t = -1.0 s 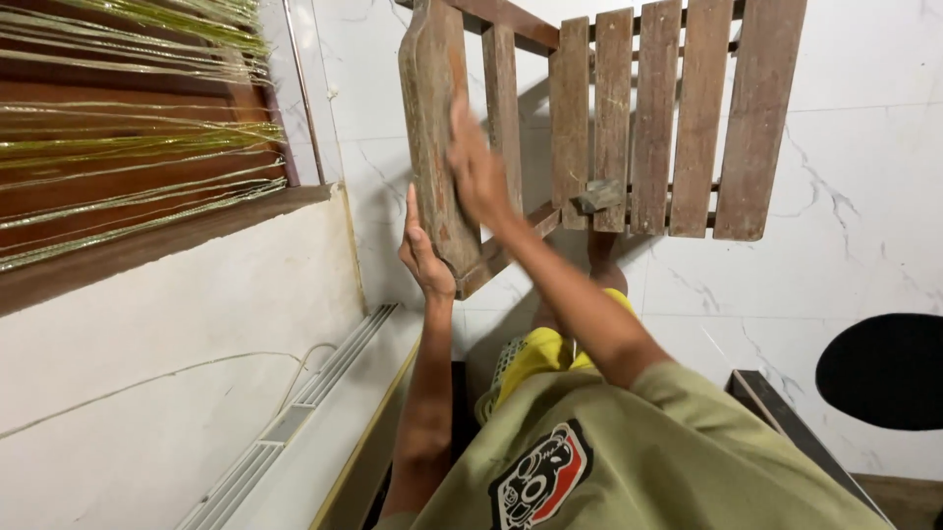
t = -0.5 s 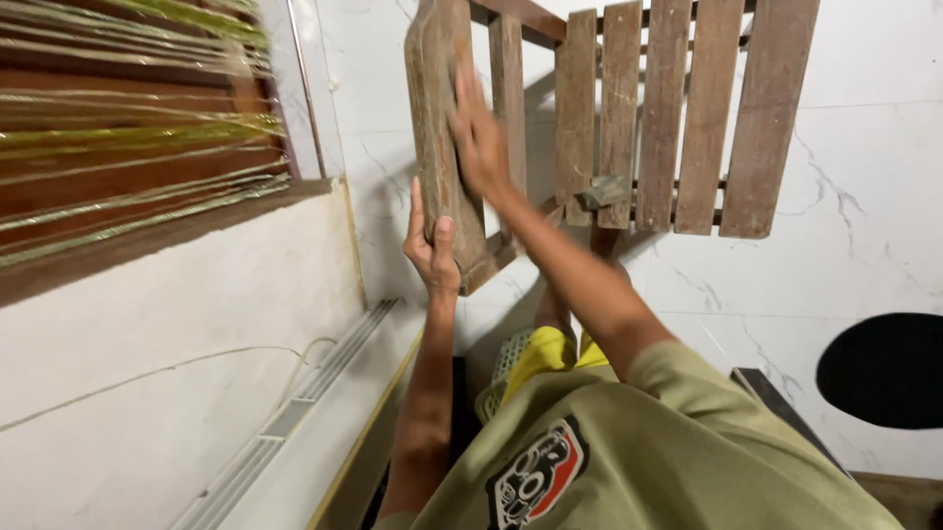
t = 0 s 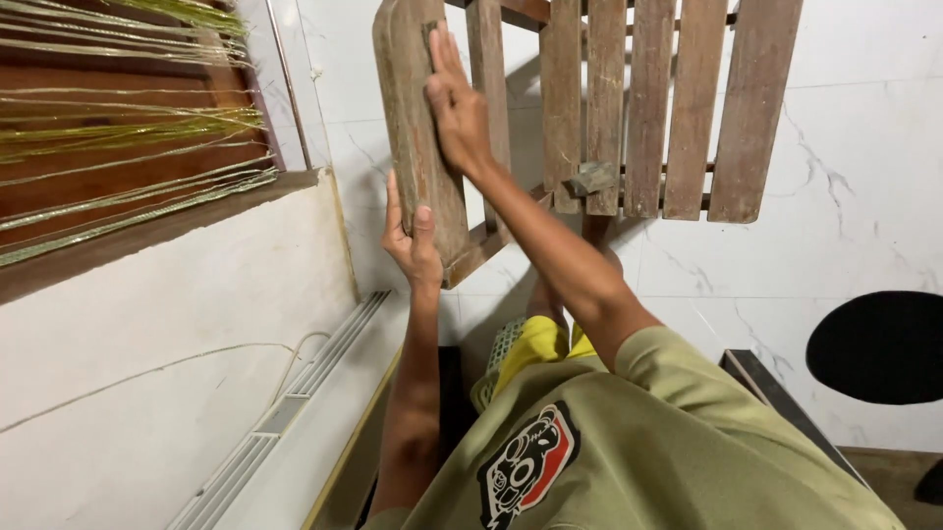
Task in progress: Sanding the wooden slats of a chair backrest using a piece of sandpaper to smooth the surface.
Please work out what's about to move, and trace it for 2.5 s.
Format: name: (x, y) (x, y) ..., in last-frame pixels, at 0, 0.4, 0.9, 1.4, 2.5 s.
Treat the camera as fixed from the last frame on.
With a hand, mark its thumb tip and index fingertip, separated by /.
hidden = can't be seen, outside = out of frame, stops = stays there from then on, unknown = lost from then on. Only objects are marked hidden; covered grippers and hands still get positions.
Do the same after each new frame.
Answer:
small piece of sandpaper: (432, 38) (442, 106) (440, 131) (451, 155) (422, 133)
left hand: (422, 208)/(388, 177) (416, 211)/(392, 179) (417, 206)/(391, 175) (414, 207)/(388, 176) (403, 215)/(397, 181)
right hand: (434, 95)/(437, 45) (436, 150)/(436, 106) (439, 179)/(439, 135) (444, 185)/(449, 144) (421, 187)/(423, 137)

